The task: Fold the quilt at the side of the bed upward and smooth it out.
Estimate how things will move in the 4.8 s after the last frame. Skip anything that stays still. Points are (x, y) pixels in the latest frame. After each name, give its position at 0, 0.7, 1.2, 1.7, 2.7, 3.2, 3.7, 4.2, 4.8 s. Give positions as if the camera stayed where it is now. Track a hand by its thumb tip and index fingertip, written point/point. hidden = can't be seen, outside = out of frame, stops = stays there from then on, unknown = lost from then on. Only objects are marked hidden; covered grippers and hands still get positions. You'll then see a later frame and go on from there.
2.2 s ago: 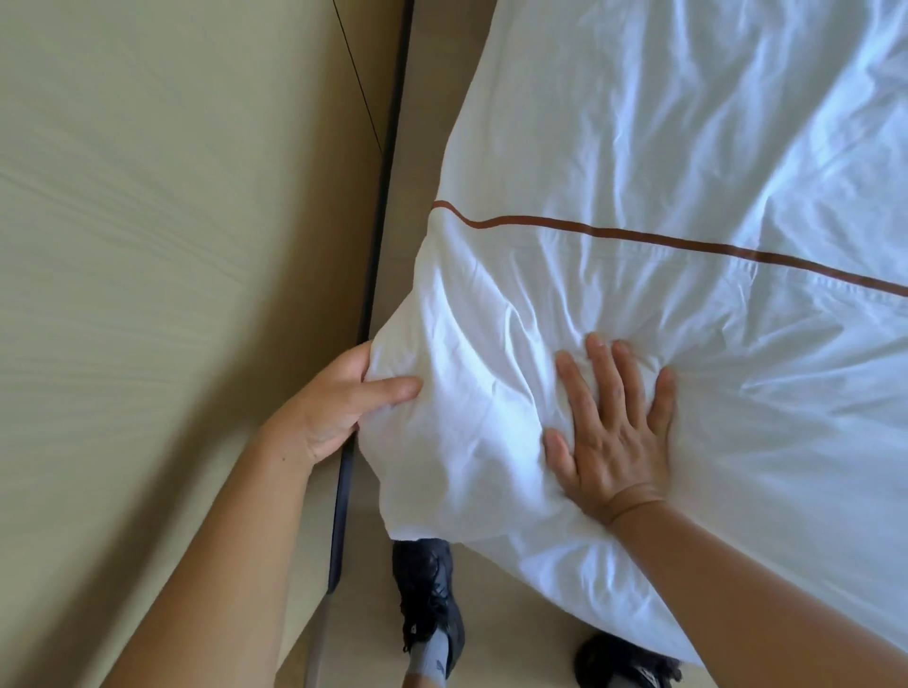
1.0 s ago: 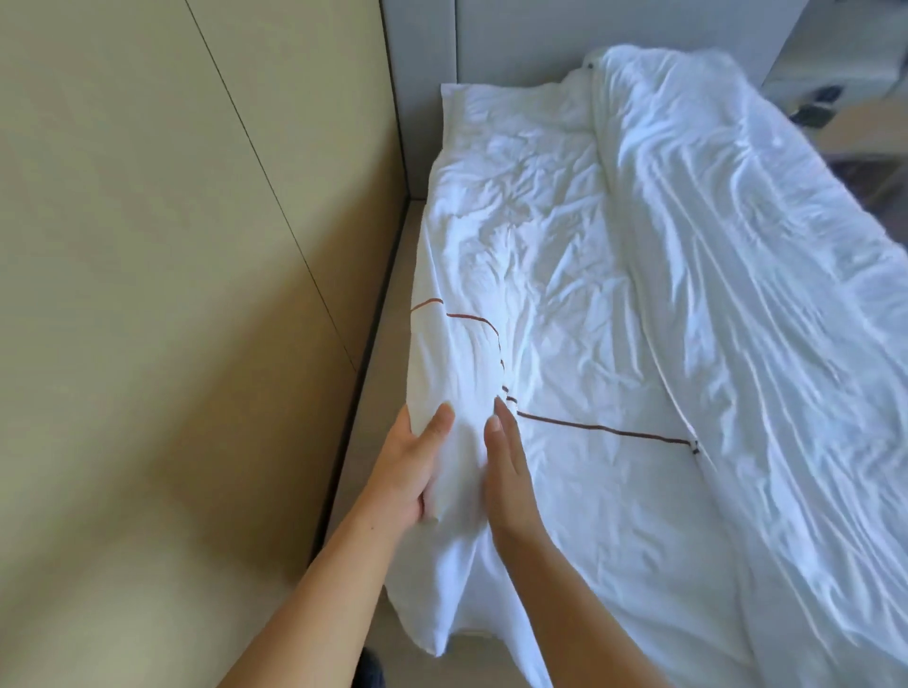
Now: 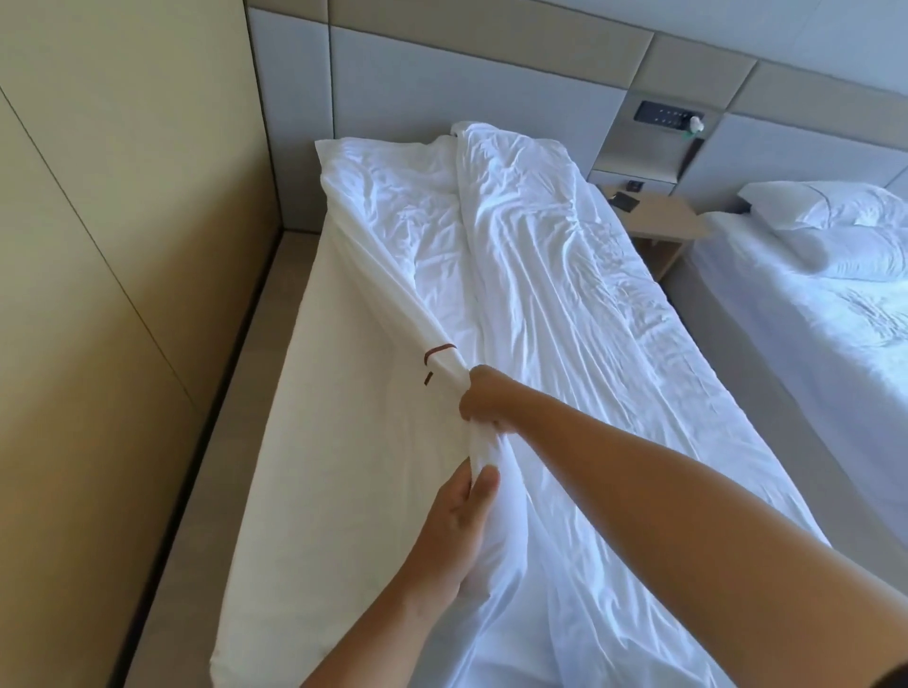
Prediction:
white quilt with a red stripe: (532, 326) (657, 376) (613, 426) (616, 409) (592, 421) (377, 211) stops
left hand: (496, 466)/(510, 449) outside/(885, 470) (805, 596)/(773, 547) (768, 505)/(738, 480) (738, 489)/(703, 483) (707, 515)/(677, 484) outside outside (138, 230)/(147, 213)
right hand: (476, 411)/(471, 399) (806, 444)/(783, 428) (751, 525)/(736, 534) (822, 584)/(813, 582) (763, 582)/(767, 594) (742, 523)/(737, 502) outside outside (236, 241)/(271, 230)

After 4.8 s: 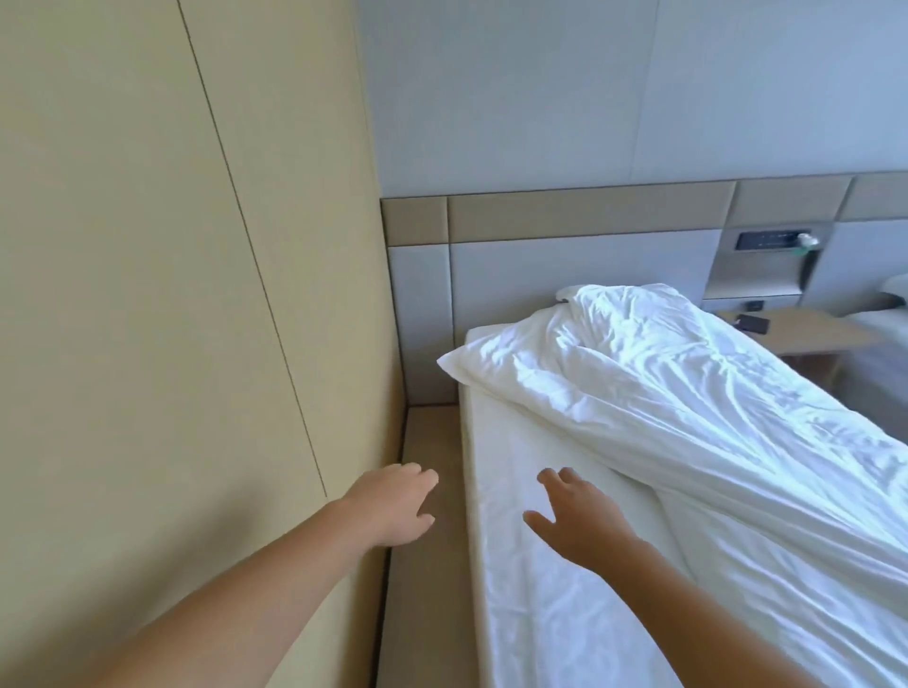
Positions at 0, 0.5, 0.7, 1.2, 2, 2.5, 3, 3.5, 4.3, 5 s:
white quilt with a red stripe: (709, 433) (709, 433) (709, 433) (709, 433) (709, 433) (709, 433) (547, 345) (556, 309) (578, 275) (624, 273)
left hand: (433, 506)/(427, 482) (463, 392)/(463, 385) (463, 373)/(462, 368) (459, 342)/(456, 338) (462, 327)/(458, 328) (470, 354)/(457, 371) (483, 352)/(486, 367) (500, 311)/(498, 324) (535, 246)/(535, 256) (604, 233)/(592, 234)
right hand: (524, 503)/(542, 479) (501, 367)/(521, 358) (506, 366)/(523, 360) (501, 348)/(515, 347) (491, 340)/(504, 346) (499, 367)/(498, 392) (519, 362)/(516, 373) (524, 331)/(522, 338) (584, 291)/(587, 299) (652, 275)/(656, 282)

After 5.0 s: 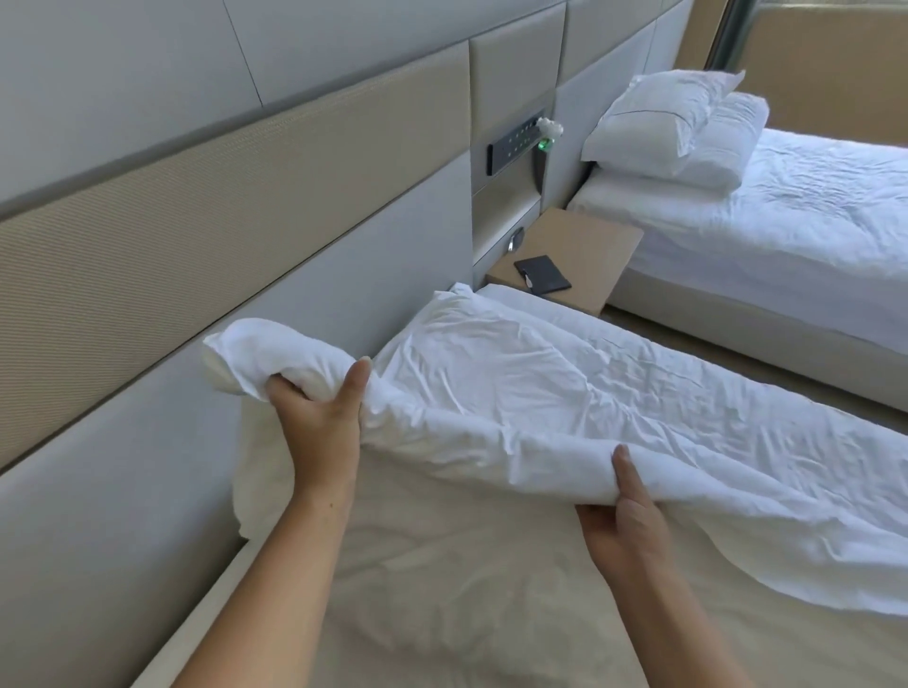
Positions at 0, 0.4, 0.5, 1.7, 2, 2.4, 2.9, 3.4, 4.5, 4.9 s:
white quilt with a red stripe: (553, 496) (551, 454) (552, 447) (535, 452) (525, 438) (562, 483) (692, 571) (747, 622) (784, 649) (721, 596)
left hand: (371, 356)/(317, 359) (454, 254)/(413, 242) (474, 245)/(440, 234) (484, 342)/(481, 321) (473, 339)/(475, 316) (481, 344)/(478, 324) (720, 517)/(723, 483) (783, 555)/(787, 513) (891, 588)/outside (872, 585)/(881, 553)
right hand: (608, 441)/(605, 438) (631, 340)/(627, 349) (629, 327)/(626, 336) (567, 361)/(568, 362) (532, 360)/(557, 345) (527, 386)/(551, 375) (795, 552)/(833, 540) (869, 617)/outside (827, 635)/(875, 631) (831, 630)/(875, 626)

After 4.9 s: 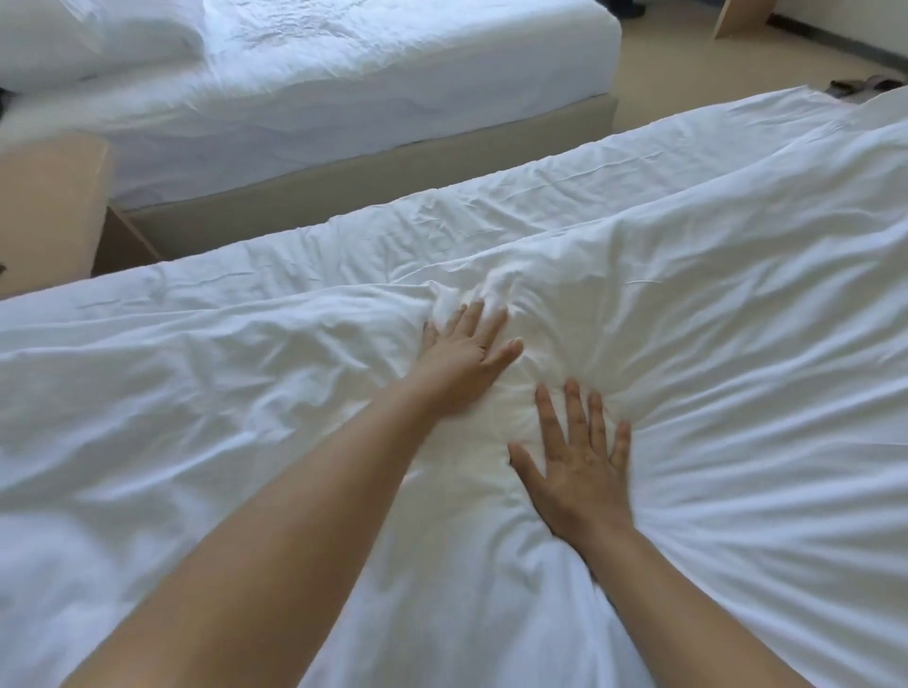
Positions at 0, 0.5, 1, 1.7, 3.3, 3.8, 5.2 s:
white quilt with a red stripe: (490, 447) (182, 558) outside outside outside hidden (692, 647)
left hand: (513, 349)/(500, 305) (54, 478)/(55, 420) outside outside unknown
right hand: (515, 445)/(547, 388) outside/(219, 560) outside outside unknown

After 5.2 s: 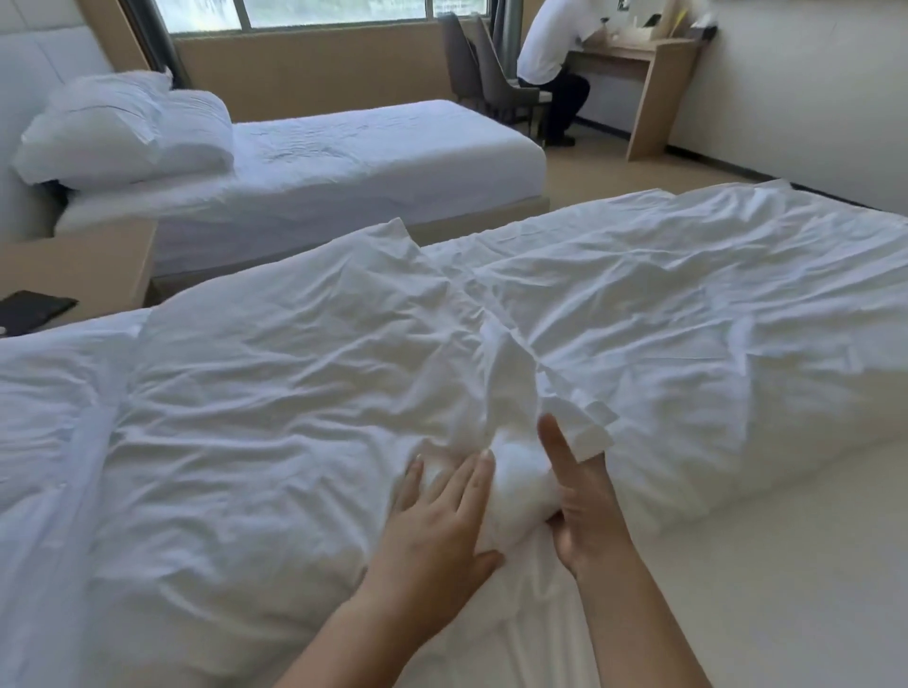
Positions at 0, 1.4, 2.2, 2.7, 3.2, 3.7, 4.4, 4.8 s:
white quilt with a red stripe: (497, 383) (438, 432) (445, 397) (458, 393) (445, 402) (404, 428) (359, 447) (362, 427)
left hand: (496, 564)/(480, 453) outside/(266, 584) (384, 387)/(382, 342) (418, 314)/(405, 280) (406, 298)/(392, 280) (329, 451)/(334, 407) (270, 404)/(263, 360) (274, 354)/(257, 322)
right hand: (525, 415)/(538, 402) (565, 474)/(582, 471) (417, 457)/(443, 397) (431, 472)/(455, 415) (429, 460)/(448, 407) (417, 464)/(438, 423) (203, 513)/(258, 448) (215, 518)/(256, 460)

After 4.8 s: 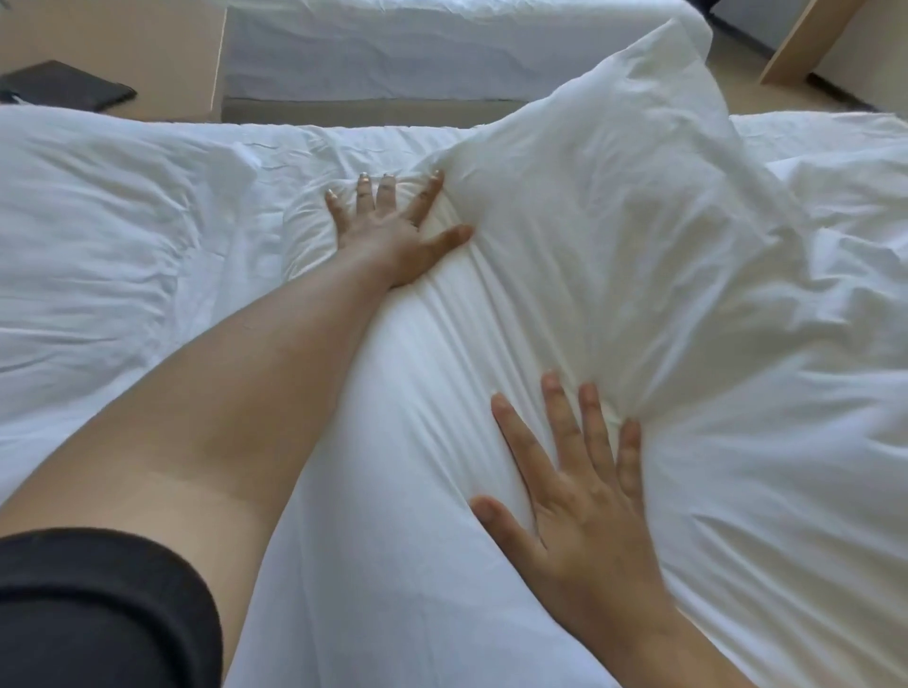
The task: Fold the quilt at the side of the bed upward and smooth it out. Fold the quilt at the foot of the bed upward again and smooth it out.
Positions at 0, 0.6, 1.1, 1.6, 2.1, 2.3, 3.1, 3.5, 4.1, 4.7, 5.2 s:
white quilt with a red stripe: (610, 369) (629, 354) (631, 356) outside stops
left hand: (468, 230)/(433, 175) (666, 246)/(657, 184) (672, 213)/(640, 176) outside/(833, 345) unknown
right hand: (476, 489)/(497, 396) (671, 378)/(681, 332) (751, 383)/(779, 328) outside unknown

